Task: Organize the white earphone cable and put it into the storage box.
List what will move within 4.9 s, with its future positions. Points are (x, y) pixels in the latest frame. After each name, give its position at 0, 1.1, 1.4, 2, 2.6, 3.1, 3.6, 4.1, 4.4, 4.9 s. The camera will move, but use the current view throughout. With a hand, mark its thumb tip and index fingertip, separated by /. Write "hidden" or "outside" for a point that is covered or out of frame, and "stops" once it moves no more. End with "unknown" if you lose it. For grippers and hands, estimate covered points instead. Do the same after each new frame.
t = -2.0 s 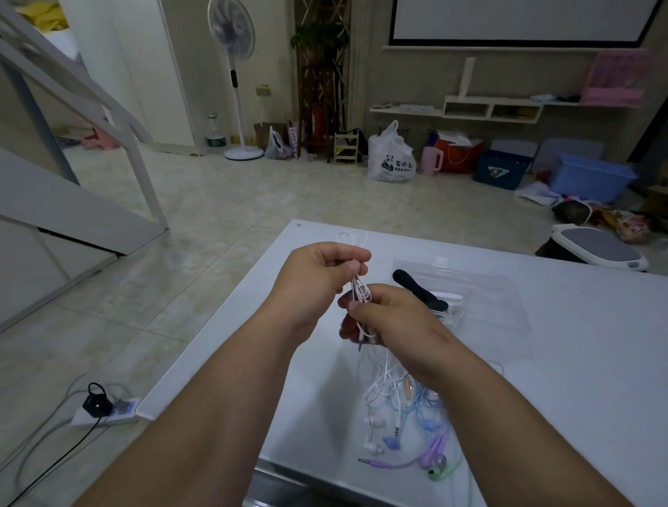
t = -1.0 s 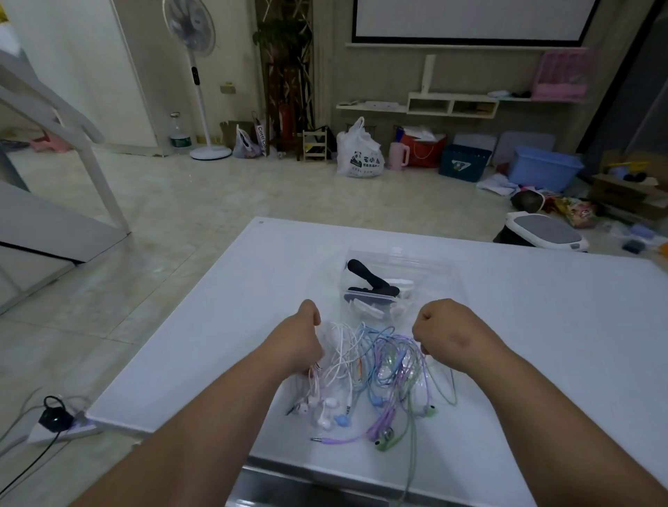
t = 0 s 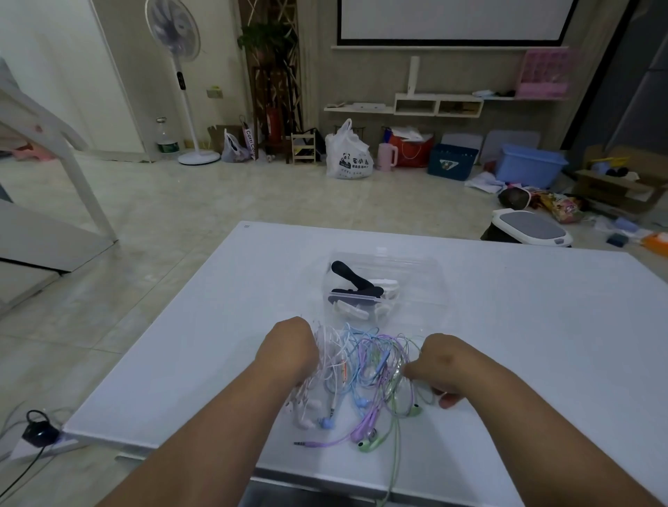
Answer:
bunch of multicolored earphones: (361, 374) (364, 376) (366, 376) (363, 374) (364, 373) (363, 372) (361, 369) (366, 366) (359, 366) (368, 361)
left hand: (300, 347)/(301, 352) (338, 360)/(348, 361) (349, 370)/(355, 365) (336, 363)/(335, 370) (338, 361)/(340, 366) (341, 362)/(343, 367) (330, 361)/(342, 368) (352, 373)/(367, 306) (351, 370)/(372, 309) (351, 362)/(343, 350)
right hand: (408, 372)/(426, 381) (349, 395)/(368, 380) (344, 399)/(368, 381) (335, 387)/(379, 360) (357, 402)/(366, 385) (340, 391)/(369, 369) (366, 380)/(376, 342) (378, 380)/(384, 365) (372, 384)/(366, 371) (373, 368)/(371, 342)

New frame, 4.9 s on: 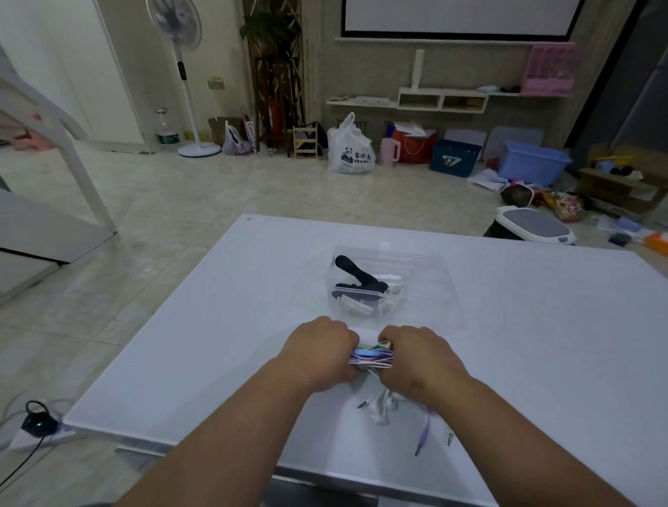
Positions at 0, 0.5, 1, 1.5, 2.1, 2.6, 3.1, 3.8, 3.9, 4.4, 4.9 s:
bunch of multicolored earphones: (372, 356) (370, 359) (370, 345) (379, 324) (402, 256) (399, 232) (403, 213) (383, 279) (382, 278) (388, 286) (393, 288)
left hand: (355, 358)/(347, 345) (351, 355)/(344, 342) (350, 343)/(350, 333) (357, 321)/(353, 319) (381, 259)/(374, 255) (383, 236)/(374, 239) (389, 221)/(379, 225) (377, 289)/(375, 267) (385, 289)/(382, 256) (381, 277)/(379, 278) (368, 274)/(378, 273)
right hand: (377, 364)/(376, 338) (366, 372)/(378, 350) (394, 361)/(387, 330) (397, 327)/(393, 328) (424, 263)/(420, 267) (414, 232)/(406, 235) (416, 211)/(405, 207) (402, 290)/(396, 290) (399, 295)/(395, 289) (405, 293)/(393, 258) (428, 289)/(431, 283)

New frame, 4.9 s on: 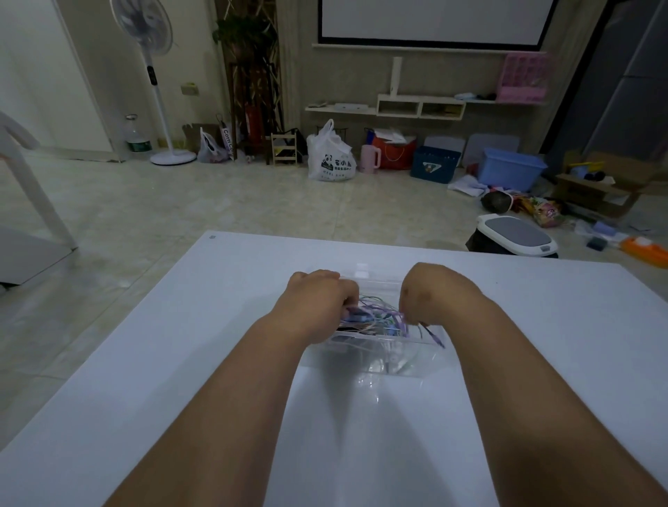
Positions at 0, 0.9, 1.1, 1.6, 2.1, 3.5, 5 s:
bunch of multicolored earphones: (371, 319) (365, 326) (363, 322) (362, 327) (356, 426) stops
clear plastic storage box with hinged lid: (365, 332) (365, 332) (365, 332) (365, 332) (365, 332) (357, 389) (364, 397)
left hand: (341, 304)/(353, 303) (344, 319)/(355, 317) (339, 317)/(351, 315) (342, 317)/(345, 313) (321, 272)/(334, 270) (279, 337)/(303, 306) (289, 320)/(293, 325)
right hand: (410, 319)/(413, 311) (363, 321)/(369, 325) (362, 332)/(375, 331) (365, 321)/(376, 319) (394, 282)/(384, 284) (421, 333)/(421, 312) (430, 331)/(438, 338)

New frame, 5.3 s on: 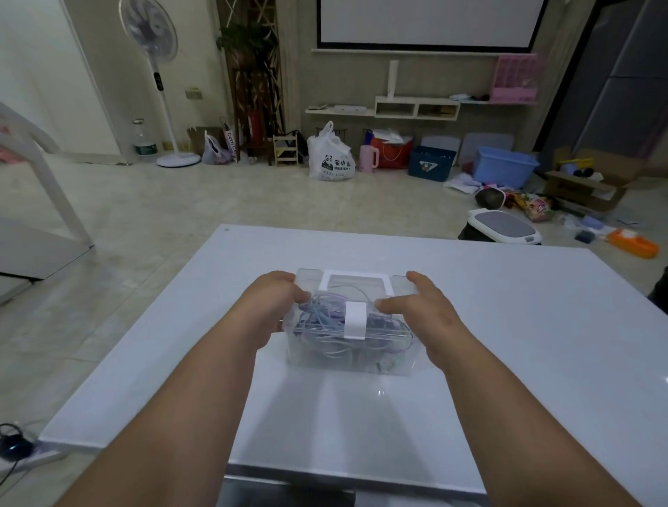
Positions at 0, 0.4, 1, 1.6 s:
left hand: (306, 300)/(307, 287) (317, 294)/(317, 273) (357, 343)/(323, 289) (312, 320)/(299, 275)
right hand: (378, 301)/(405, 270) (370, 307)/(383, 275) (352, 342)/(385, 277) (398, 313)/(402, 273)

